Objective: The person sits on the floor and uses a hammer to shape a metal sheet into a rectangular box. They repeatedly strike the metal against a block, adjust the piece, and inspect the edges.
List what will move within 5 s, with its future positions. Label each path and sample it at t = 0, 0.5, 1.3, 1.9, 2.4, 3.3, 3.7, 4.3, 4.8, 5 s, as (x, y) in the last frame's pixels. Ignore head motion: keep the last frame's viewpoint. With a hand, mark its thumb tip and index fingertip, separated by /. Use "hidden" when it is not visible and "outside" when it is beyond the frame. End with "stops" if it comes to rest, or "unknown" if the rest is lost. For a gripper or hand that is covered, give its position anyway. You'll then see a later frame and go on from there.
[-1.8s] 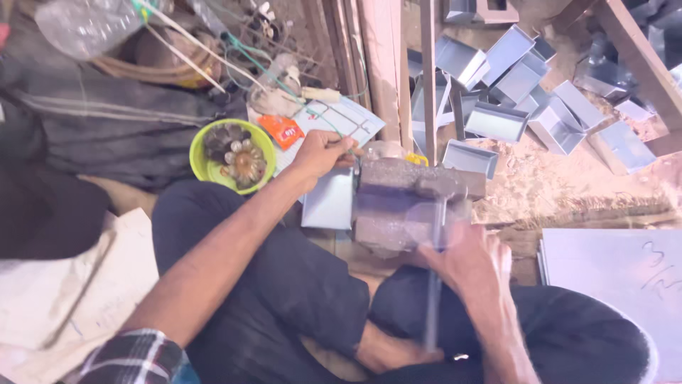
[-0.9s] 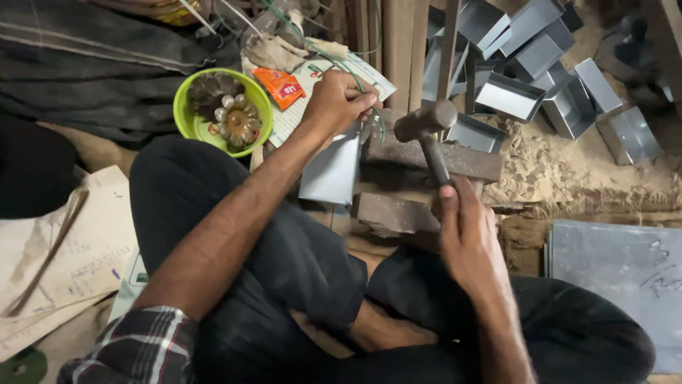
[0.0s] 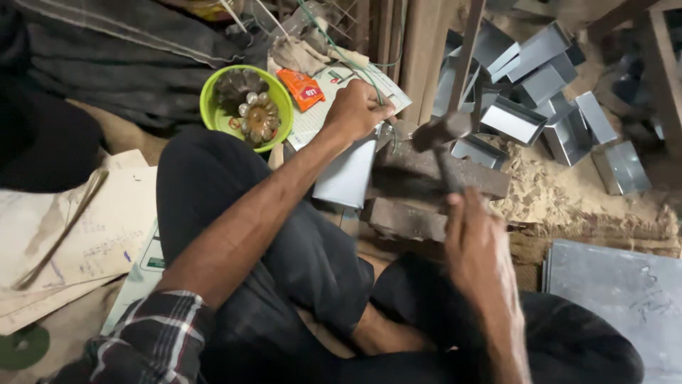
metal-handled hammer: (452, 181) (424, 184) (457, 177) (412, 193) (416, 186) (447, 176) (466, 170) (432, 182) stops
right hand: (457, 202)/(456, 203) (419, 194)/(427, 190) (447, 200)/(452, 192) (415, 208)/(427, 203) (416, 200)/(427, 203) (432, 192)/(437, 182) (460, 201)/(477, 178) (427, 192)/(429, 199) (427, 201)/(428, 198) (438, 200)/(435, 205)

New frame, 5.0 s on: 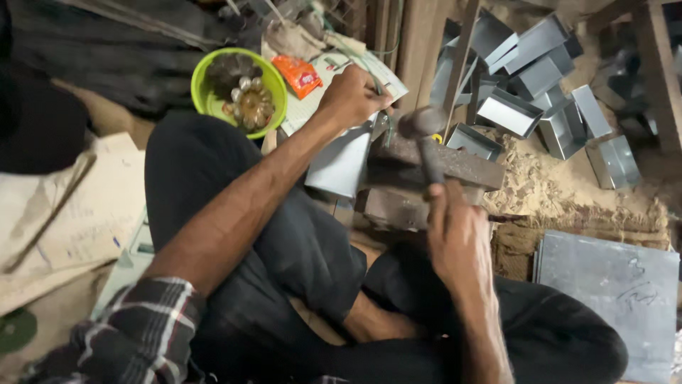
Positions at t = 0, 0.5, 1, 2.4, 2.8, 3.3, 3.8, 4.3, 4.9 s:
metal-handled hammer: (434, 174) (446, 167) (435, 171) (470, 173) stops
thin green wire: (357, 59) (359, 57) (353, 61) (391, 73) (395, 73) (387, 76) (392, 74) (412, 76) (409, 85)
left hand: (390, 101)/(389, 100) (391, 102)/(389, 101) (390, 101)/(389, 100) (428, 145)/(422, 138) (420, 142)/(410, 136) (405, 147)/(414, 131) (405, 146)/(404, 135) (432, 139)/(433, 137) (428, 138)/(420, 129)
right hand: (437, 192)/(433, 197) (454, 184)/(441, 194) (436, 188)/(448, 181) (430, 144)/(425, 146) (431, 140)/(428, 144) (425, 149)/(429, 151) (439, 142)/(433, 144) (429, 151)/(440, 149) (438, 153)/(441, 164)

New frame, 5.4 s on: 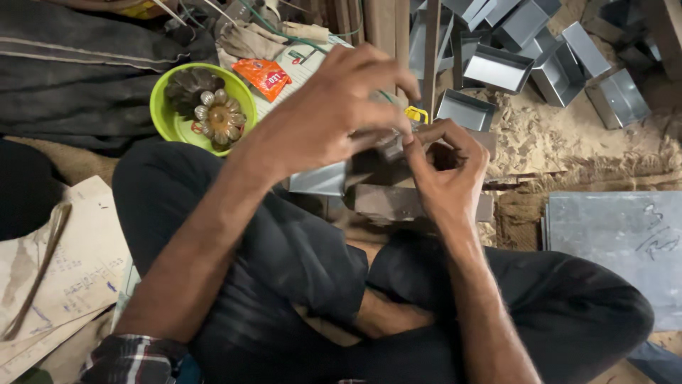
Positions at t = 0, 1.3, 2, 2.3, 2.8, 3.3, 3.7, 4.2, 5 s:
metal-handled hammer: (410, 169) (410, 169) (410, 169) (410, 169) (410, 169) (410, 169) (410, 169) (410, 169) (453, 179)
thin green wire: (326, 53) (322, 66) (309, 72) (304, 70) (306, 71) (291, 58) (295, 48) (332, 47) (301, 74)
left hand: (390, 149)/(406, 134) (389, 146)/(419, 108) (404, 122)/(403, 111) (403, 126)/(395, 98) (408, 125)/(406, 111) (399, 109)/(392, 100) (392, 109)/(385, 99) (399, 130)/(398, 114) (387, 128)/(389, 115)
right hand: (409, 136)/(416, 148) (412, 136)/(420, 145) (412, 140)/(419, 143) (409, 137)/(416, 136) (417, 131)/(424, 125) (417, 119)/(422, 117) (424, 113)/(427, 112) (427, 117)/(437, 118) (424, 145)/(457, 127)

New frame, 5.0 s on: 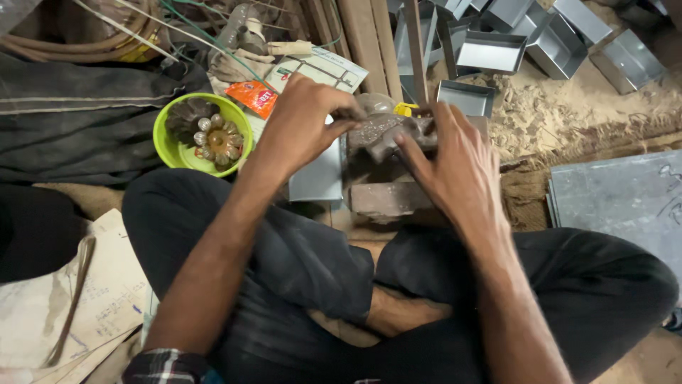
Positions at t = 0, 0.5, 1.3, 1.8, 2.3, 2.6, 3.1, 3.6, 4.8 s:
metal-handled hammer: (418, 165) (431, 158) (398, 159) (411, 149) (401, 156) (407, 145) (408, 143) (411, 144) (403, 145)
left hand: (362, 127)/(361, 115) (344, 123)/(342, 125) (352, 125)/(347, 115) (350, 120)/(345, 114) (347, 124)/(347, 115) (346, 124)/(347, 115) (346, 127)/(343, 120) stops
right hand: (401, 138)/(431, 115) (410, 148)/(419, 123) (386, 158)/(392, 136) (403, 145)/(408, 119) (391, 152)/(392, 126) (400, 140)/(401, 114) (402, 139)/(406, 117) (402, 139)/(410, 119) (389, 150)/(388, 132)

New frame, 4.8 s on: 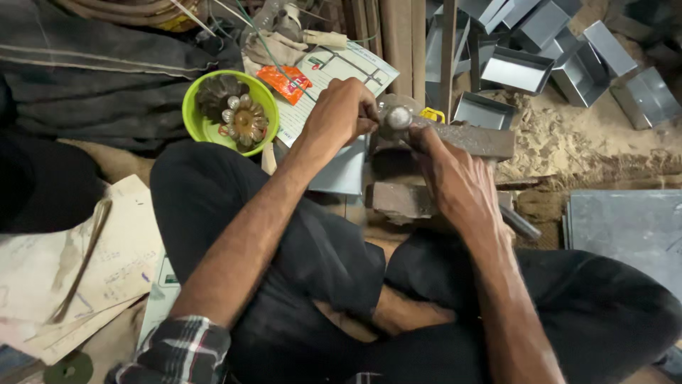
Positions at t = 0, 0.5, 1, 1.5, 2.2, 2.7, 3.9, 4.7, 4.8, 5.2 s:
metal-handled hammer: (437, 153) (445, 155) (429, 157) (447, 152) (433, 160) (463, 176) (450, 186) stops
thin green wire: (298, 86) (300, 83) (298, 84) (300, 85) (303, 84) (311, 93) (346, 87) (351, 84) stops
left hand: (376, 125)/(373, 116) (360, 122)/(370, 114) (362, 121)/(366, 103) (367, 123)/(366, 116) (363, 121)/(365, 107) (378, 97)/(374, 79) (408, 143)/(415, 126) (412, 144)/(425, 128) (414, 142)/(421, 125) (418, 133)/(425, 108)
right hand: (420, 156)/(420, 138) (428, 146)/(438, 128) (413, 155)/(417, 130) (426, 142)/(442, 128) (421, 158)/(426, 145) (455, 183)/(456, 140) (424, 166)/(437, 143) (432, 149)/(440, 135) (434, 147)/(440, 135) (431, 153)/(437, 136)

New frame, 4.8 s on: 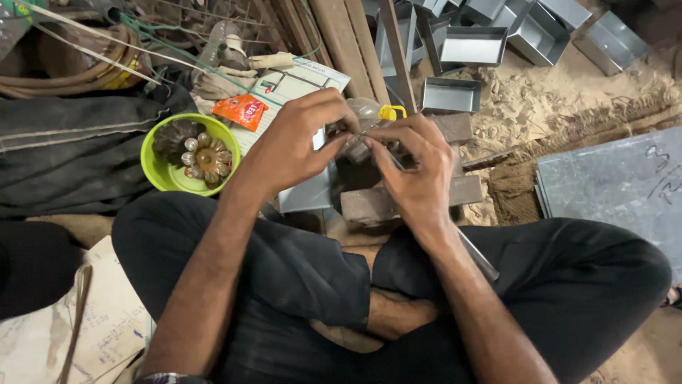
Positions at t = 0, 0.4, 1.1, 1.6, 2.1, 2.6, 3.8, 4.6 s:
thin green wire: (274, 103) (272, 100) (260, 101) (266, 80) (232, 87) (189, 63) (212, 74) (272, 103)
left hand: (351, 143)/(352, 126) (352, 134)/(350, 108) (277, 115)/(262, 103) (274, 101)/(257, 102) (249, 75)/(264, 82) (216, 58)/(226, 87) (242, 80)/(247, 99) (328, 121)/(328, 107)
right hand: (372, 143)/(374, 131) (371, 149)/(371, 132) (414, 135)/(413, 108) (423, 133)/(424, 108) (428, 136)/(427, 109) (429, 128)/(429, 102) (418, 130)/(417, 108) (407, 141)/(406, 115)

